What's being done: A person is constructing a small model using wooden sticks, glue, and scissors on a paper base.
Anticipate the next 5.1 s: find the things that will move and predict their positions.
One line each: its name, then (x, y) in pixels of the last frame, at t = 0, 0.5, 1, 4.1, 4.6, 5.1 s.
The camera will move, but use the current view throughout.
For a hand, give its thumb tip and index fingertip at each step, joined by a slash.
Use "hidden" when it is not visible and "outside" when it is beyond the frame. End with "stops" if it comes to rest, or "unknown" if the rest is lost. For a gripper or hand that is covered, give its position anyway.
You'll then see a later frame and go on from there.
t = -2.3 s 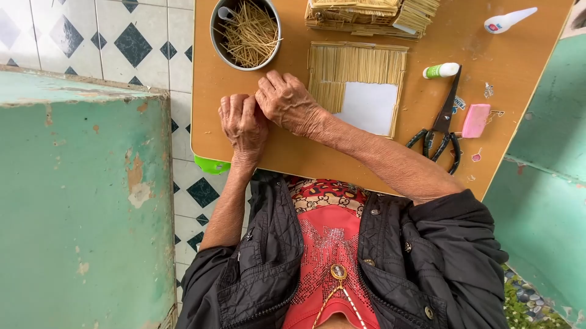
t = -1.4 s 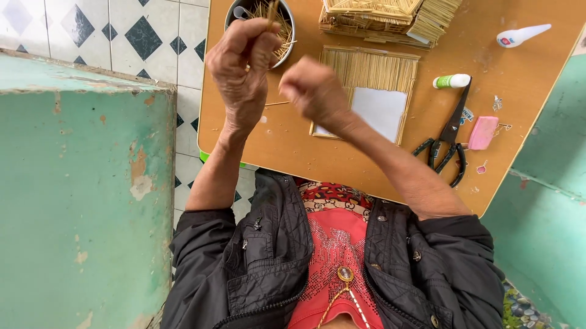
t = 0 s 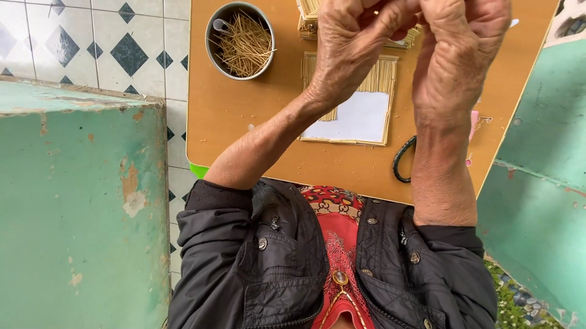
white glue bottle with pointed nozzle: (513, 23) (513, 23) (513, 23) hidden hidden (248, 15)
left hand: (409, 2)/(412, 18) (407, 19)/(406, 17) (400, 25)/(406, 13) unknown

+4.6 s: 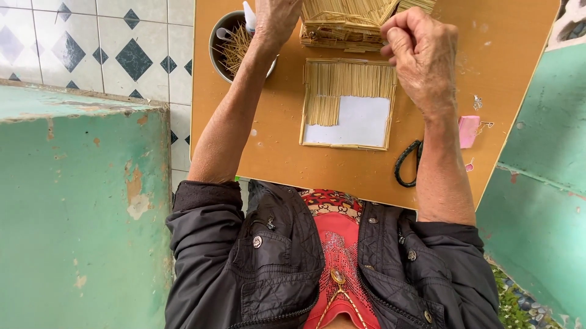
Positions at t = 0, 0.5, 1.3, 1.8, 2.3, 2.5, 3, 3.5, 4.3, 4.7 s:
small bunch of thin wooden sticks: hidden hidden (353, 18) (351, 16) (350, 14) (353, 16) (360, 21) (370, 53) (423, 91) (423, 86)
right hand: (395, 25)/(385, 33) outside (427, 10)/(429, 2) (429, 10)/(430, 1) (425, 10)/(431, 2) (426, 9)/(433, 3) (428, 10)/(434, 5) (465, 11)/(465, 7) (414, 88)/(423, 88) (428, 80)/(433, 78)

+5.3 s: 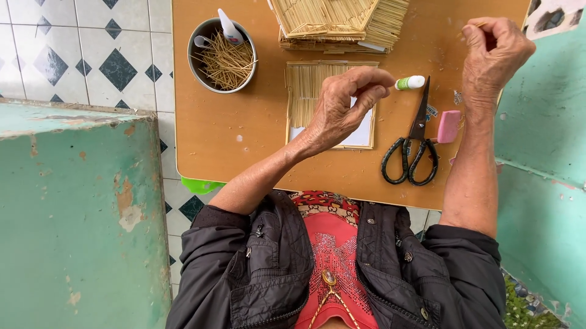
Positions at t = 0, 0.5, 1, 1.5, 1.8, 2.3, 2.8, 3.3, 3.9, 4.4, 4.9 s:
small bunch of thin wooden sticks: (478, 26) (452, 58) (411, 56) (387, 62) (391, 70) (395, 73) (464, 67) (474, 52) (487, 45) (467, 71) (462, 54)
pink rectangular block: (448, 126) (448, 126) (448, 126) (448, 126) (451, 126) (456, 123) (451, 80) (564, 33) (470, 52) (466, 52) (486, 37)
left hand: (382, 86)/(393, 81) (428, 79)/(433, 65) (392, 71)/(398, 72) (370, 77)/(380, 80) (374, 84)/(384, 88) (378, 87)/(388, 89) (433, 86)/(437, 94) (445, 65)/(452, 74) (446, 64)/(448, 74) (442, 83)/(442, 98) (439, 73)/(443, 72)
right hand: (474, 23)/(470, 25) (430, 57)/(441, 62) (479, 56)/(474, 60) (453, 123)/(475, 113) (450, 130)/(463, 127) (450, 119)/(468, 121) (463, 86)/(477, 84) (548, 32)/(552, 36) (487, 56)/(500, 59) (466, 74)/(454, 62) (485, 46)/(478, 47)

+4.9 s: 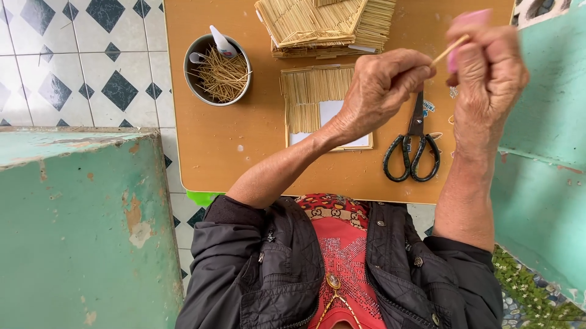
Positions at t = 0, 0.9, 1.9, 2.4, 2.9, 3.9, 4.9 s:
small bunch of thin wooden sticks: (449, 50) (448, 37) (455, 49) (441, 44) (450, 40) (439, 48) (433, 57)
pink rectangular block: (468, 33) (437, 61) (453, 51) (533, 6) (436, 57) (438, 40) (469, 37)
left hand: (429, 70)/(432, 70) (415, 62)/(414, 75) (432, 71)/(436, 68) (417, 63)/(426, 69) (415, 64)/(422, 81) (411, 64)/(414, 45) (416, 63)/(419, 75)
right hand: (470, 41)/(464, 42) (448, 57)/(462, 40) (449, 45)/(455, 70) (512, 10)/(518, 8) (451, 49)/(453, 48) (425, 47)/(433, 46) (470, 49)/(473, 46)

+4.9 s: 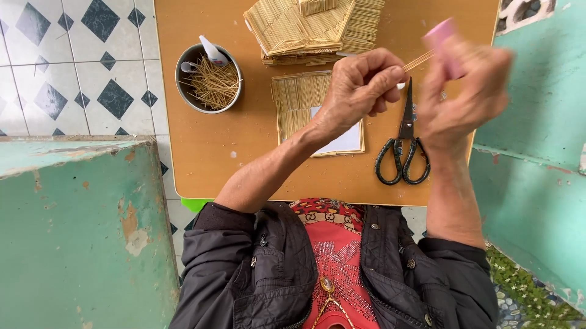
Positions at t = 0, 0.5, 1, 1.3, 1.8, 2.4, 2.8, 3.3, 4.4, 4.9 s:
small bunch of thin wooden sticks: (417, 62) (399, 73) (424, 81) (412, 76) (377, 76) (396, 92) (387, 78) (375, 58) (407, 63) (437, 69)
pink rectangular block: (445, 45) (486, 62) (429, 97) (451, 88) (441, 86) (445, 84) stops
black scissors: (406, 133) (406, 133) (406, 133) (406, 133) (406, 133) (406, 133) (406, 133) (406, 133) (554, 124) (515, 109)
left hand: (400, 68)/(404, 80) (379, 74)/(388, 73) (399, 97)/(403, 108) (395, 99)/(400, 107) (361, 91)/(367, 100) (388, 104)/(387, 99) (403, 119)/(405, 110) (373, 72)/(371, 71) (400, 79)/(398, 87) (425, 80)/(424, 88)
right hand: (450, 55)/(453, 52) (482, 70)/(486, 54) (437, 94)/(450, 82) (441, 95)/(450, 87) (447, 86)/(452, 77) (383, 88)/(388, 92) (399, 101)/(406, 101) (389, 160)/(413, 146) (513, 179)/(534, 133) (467, 144)/(534, 94)

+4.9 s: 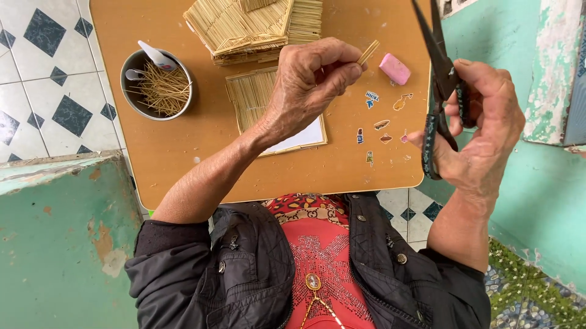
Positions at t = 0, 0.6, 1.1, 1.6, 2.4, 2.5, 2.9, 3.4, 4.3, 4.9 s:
small bunch of thin wooden sticks: (367, 53) (390, 15) (386, 3) (384, 5) outside outside (389, 5) (394, 9) (402, 16) (400, 19)
black scissors: (445, 84) (438, 65) (446, 40) (411, 37) (433, 48) (439, 54) (431, 52) (435, 50) (443, 47) (447, 52)
left hand: (358, 65)/(359, 73) (378, 33)/(389, 29) (383, 18)/(388, 15) (382, 22)/(389, 22) (379, 13)/(382, 12) (381, 15)/(388, 11) (377, 24)/(378, 26) (380, 26)/(387, 27) (388, 32)/(394, 32) (386, 34)/(393, 34)
right hand: (408, 123)/(459, 69) (418, 106)/(449, 52) (411, 63)/(456, 23) (363, 67)/(423, 26) (420, 90)/(429, 31) (428, 92)/(431, 36) (422, 101)/(426, 34) (430, 98)/(429, 36) (427, 98)/(439, 30) (422, 89)/(438, 34)

